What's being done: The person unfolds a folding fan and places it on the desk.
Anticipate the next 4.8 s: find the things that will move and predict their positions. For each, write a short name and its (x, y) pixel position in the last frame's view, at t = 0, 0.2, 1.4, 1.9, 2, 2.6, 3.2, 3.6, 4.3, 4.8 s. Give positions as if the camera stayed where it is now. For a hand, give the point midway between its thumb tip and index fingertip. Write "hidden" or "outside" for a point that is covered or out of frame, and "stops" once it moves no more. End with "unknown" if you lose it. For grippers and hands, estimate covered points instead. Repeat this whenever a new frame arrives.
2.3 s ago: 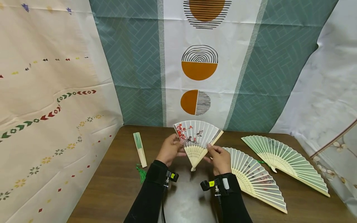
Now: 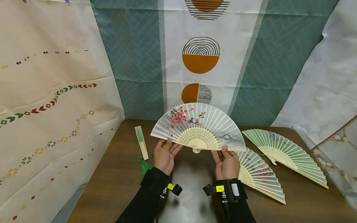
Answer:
white folding fan with red blossoms: (197, 127) (196, 131) (195, 185) (195, 188) (195, 188) (189, 188) stops
green folding fan with green tassel: (142, 142) (142, 142) (142, 142) (142, 142) (142, 142) (142, 142) (141, 139) (142, 140) (146, 143) (182, 139)
left hand: (170, 137) (168, 141) (165, 180) (165, 182) (165, 182) (154, 160) (143, 142) (142, 147) (144, 147) (178, 141)
right hand: (224, 148) (223, 153) (222, 210) (221, 214) (222, 217) (226, 183) (186, 143) (175, 144) (174, 145) (185, 136)

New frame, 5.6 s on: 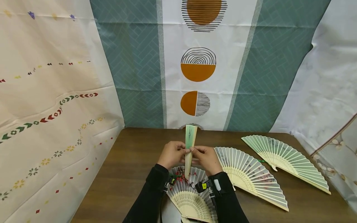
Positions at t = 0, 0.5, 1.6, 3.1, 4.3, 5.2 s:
green folding fan with green tassel: (190, 151) (191, 149) (191, 144) (192, 127) (184, 123) hidden
left hand: (188, 151) (187, 150) (182, 146) (172, 138) (162, 140) unknown
right hand: (188, 149) (192, 149) (197, 147) (211, 140) (204, 140) unknown

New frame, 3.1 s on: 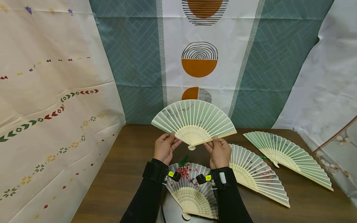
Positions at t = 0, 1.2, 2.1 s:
green folding fan with green tassel: (193, 124) (185, 119) hidden
left hand: (173, 135) (163, 137) unknown

